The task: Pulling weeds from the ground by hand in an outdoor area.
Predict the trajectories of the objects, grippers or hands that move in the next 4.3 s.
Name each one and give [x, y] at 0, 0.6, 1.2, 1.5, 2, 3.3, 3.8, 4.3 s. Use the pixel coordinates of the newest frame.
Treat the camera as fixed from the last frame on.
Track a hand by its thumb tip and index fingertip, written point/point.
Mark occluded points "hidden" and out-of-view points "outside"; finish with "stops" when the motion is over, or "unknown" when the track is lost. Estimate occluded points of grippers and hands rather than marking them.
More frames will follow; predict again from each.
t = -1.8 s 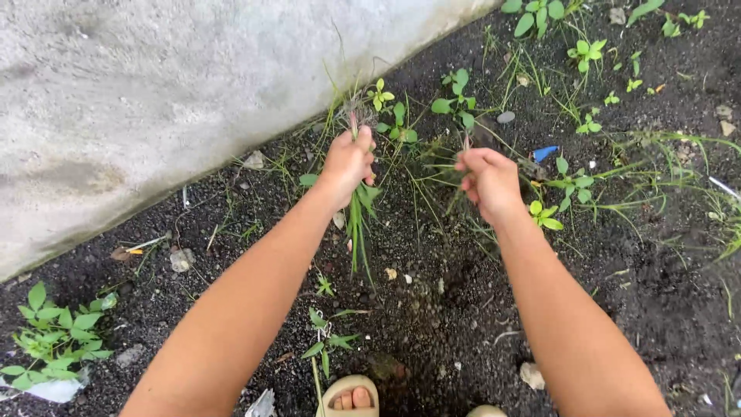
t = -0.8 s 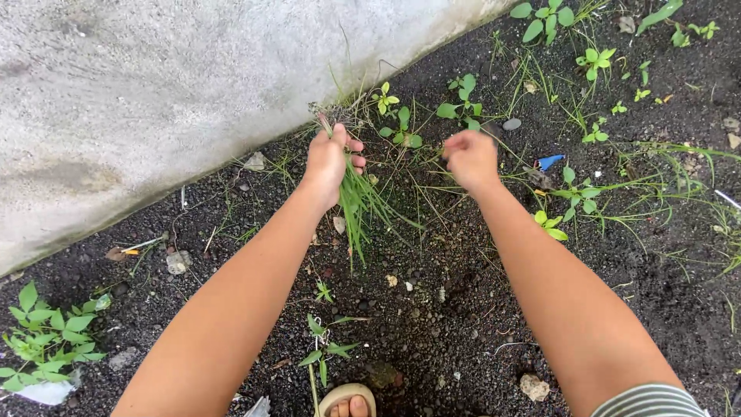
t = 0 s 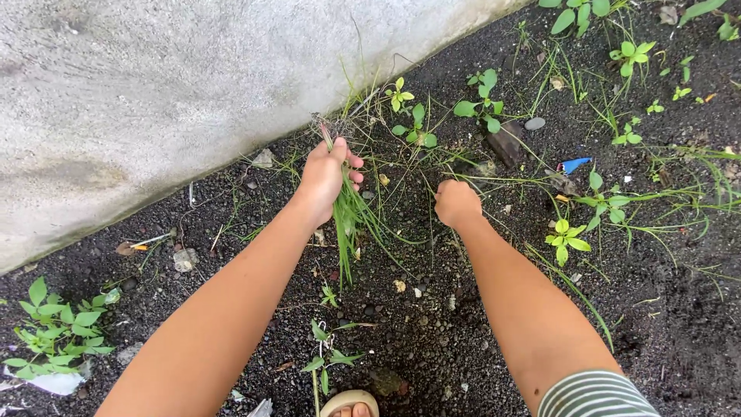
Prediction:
bundle of green grass weeds with roots: [346, 197] [347, 201] [354, 199] [334, 194] [302, 208] [336, 207] [326, 204] [314, 216]
left hand: [340, 139]/[349, 153] [345, 139]/[353, 155] [350, 134]/[368, 144] [321, 137]/[335, 151] [290, 154]/[301, 168] [340, 142]/[347, 163] [308, 147]/[321, 157] [306, 150]/[313, 165]
right hand: [437, 198]/[439, 200] [455, 175]/[447, 173] [359, 169]/[353, 150] [429, 163]/[420, 153] [441, 182]/[441, 178] [351, 153]/[348, 153] [405, 163]/[401, 144] [449, 193]/[449, 187]

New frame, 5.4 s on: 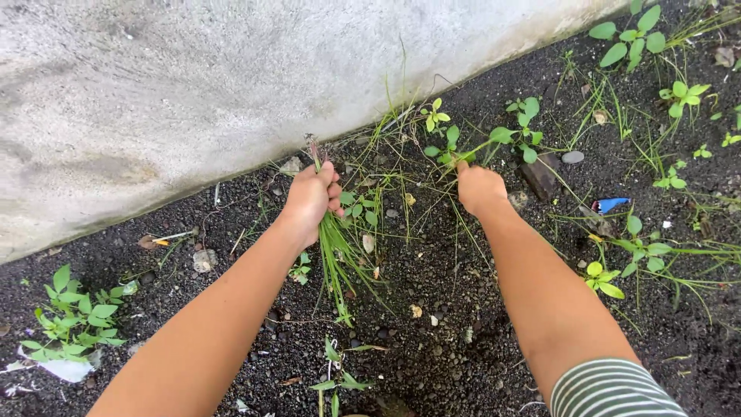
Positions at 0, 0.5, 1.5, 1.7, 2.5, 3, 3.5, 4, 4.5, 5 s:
bundle of green grass weeds with roots: [329, 228] [331, 228] [365, 224] [349, 231] [313, 222] [310, 220] [307, 226] [305, 224] [319, 217] [324, 194]
left hand: [329, 163]/[334, 180] [332, 165]/[338, 182] [372, 157]/[367, 167] [351, 157]/[366, 169] [300, 149]/[308, 167] [298, 149]/[305, 168] [299, 154]/[307, 173] [299, 151]/[306, 171] [313, 146]/[320, 166] [313, 105]/[333, 132]
right hand: [470, 184]/[466, 174] [469, 178]/[469, 181] [373, 171]/[365, 170] [352, 187]/[347, 177] [443, 209]/[452, 205] [423, 208]/[420, 208] [441, 184]/[442, 177] [463, 191]/[458, 193] [460, 136]/[456, 140] [317, 111]/[320, 97]

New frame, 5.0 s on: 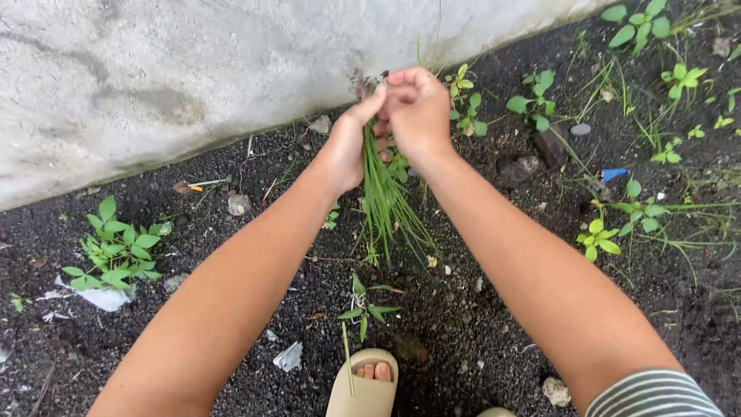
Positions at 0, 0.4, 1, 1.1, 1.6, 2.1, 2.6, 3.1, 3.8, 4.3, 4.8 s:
bundle of green grass weeds with roots: [374, 166] [348, 169] [304, 183] [300, 187] [292, 195] [299, 196] [320, 195] [302, 201] [324, 206] [407, 200] [418, 192]
left hand: [378, 83]/[392, 110] [326, 96]/[350, 104] [292, 113]/[301, 133] [293, 121]/[301, 140] [289, 134]/[297, 151] [297, 135]/[304, 153] [319, 128]/[325, 150] [298, 136]/[305, 156] [319, 139]/[327, 158] [389, 126]/[417, 140] [401, 143]/[408, 153]
right hand: [380, 90]/[383, 78] [341, 124]/[334, 82] [376, 189]/[366, 173] [396, 180]/[392, 161] [414, 164]/[428, 171] [432, 167]/[432, 169] [443, 115]/[442, 121] [410, 171]/[417, 169] [438, 168]/[435, 172] [399, 148]/[401, 149] [445, 165]/[429, 146]

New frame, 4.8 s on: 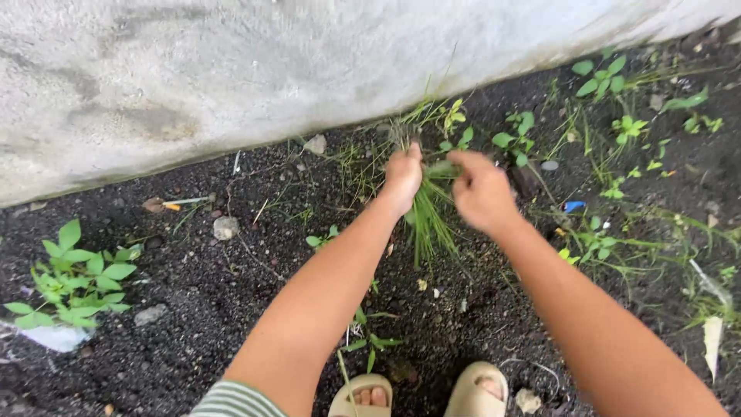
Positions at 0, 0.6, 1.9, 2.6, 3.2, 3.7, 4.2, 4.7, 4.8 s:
bundle of green grass weeds with roots: [421, 198] [345, 188] [263, 221] [262, 222] [265, 221] [262, 217] [273, 213] [307, 216] [315, 224]
tall thin grass tuft: [425, 111] [425, 111] [425, 111] [414, 121] [429, 115] [441, 115] [427, 115] [396, 161] [355, 173]
left hand: [415, 146]/[418, 157] [338, 129]/[344, 146] [259, 162]/[265, 178] [264, 164]/[269, 182] [267, 165]/[272, 183] [264, 161]/[269, 180] [273, 150]/[280, 170] [300, 159]/[312, 173] [313, 156]/[322, 171]
right hand: [462, 179]/[450, 156] [394, 216]/[378, 207] [366, 161]/[364, 158] [398, 145]/[398, 134] [412, 142]/[418, 136] [427, 148]/[431, 144] [432, 117]/[435, 124] [419, 129]/[425, 138] [395, 133]/[390, 143]

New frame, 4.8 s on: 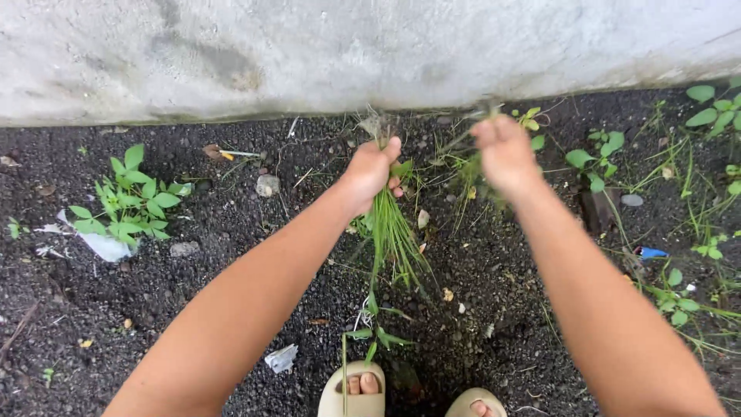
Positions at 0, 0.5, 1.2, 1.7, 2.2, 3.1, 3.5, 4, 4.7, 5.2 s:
bundle of green grass weeds with roots: [384, 204] [385, 197] [336, 192] [336, 200] [342, 203] [343, 203] [345, 205] [341, 202] [380, 208] [365, 183]
left hand: [396, 135]/[400, 152] [385, 128]/[403, 142] [336, 133]/[339, 151] [338, 141]/[341, 160] [346, 146]/[350, 165] [348, 146]/[351, 165] [353, 149]/[357, 168] [348, 144]/[352, 165] [383, 131]/[399, 148] [354, 128]/[360, 143]
right hand: [484, 124]/[475, 133] [395, 176]/[389, 148] [476, 165]/[496, 167] [485, 161]/[480, 162] [465, 147]/[456, 146] [458, 140]/[459, 157] [415, 174]/[438, 184] [442, 162]/[441, 167] [376, 159]/[379, 162] [462, 164]/[454, 147]

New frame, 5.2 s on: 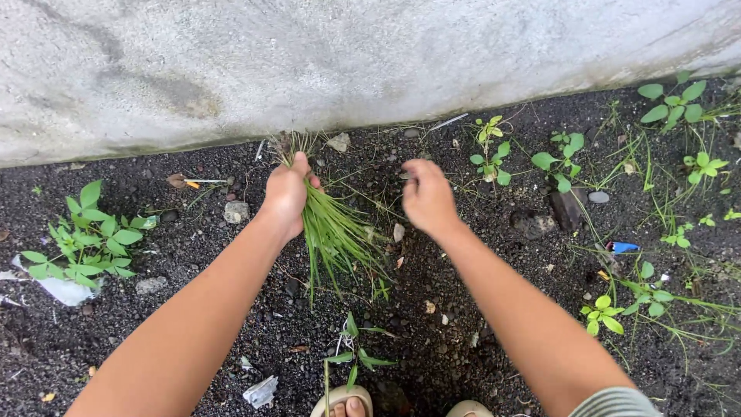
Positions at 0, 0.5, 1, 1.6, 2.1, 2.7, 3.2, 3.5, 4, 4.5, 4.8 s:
bundle of green grass weeds with roots: [316, 208] [322, 212] [329, 209] [327, 216] [328, 214] [300, 210] [279, 252] [279, 278] [169, 321] [206, 318] [206, 318]
small green broadleaf seedling: [492, 163] [510, 163] [455, 157] [436, 166] [468, 168] [473, 188] [341, 210] hidden hidden hidden hidden
left hand: [300, 153]/[309, 168] [315, 161]/[321, 179] [323, 159]/[329, 177] [321, 164]/[328, 181] [322, 161]/[330, 178] [298, 151]/[303, 169] [281, 173]/[287, 193] [266, 172]/[299, 184] [198, 263]/[192, 274] [207, 192]/[194, 187] [300, 231]/[292, 229]
right hand: [415, 183]/[406, 167] [502, 180]/[503, 172] [462, 143]/[456, 142] [438, 174]/[442, 179] [460, 178]/[466, 176] [473, 179]/[473, 182] [356, 169]/[354, 179] [276, 224]/[275, 198] [313, 197]/[299, 185] [403, 206]/[394, 202] [348, 224]/[357, 241]

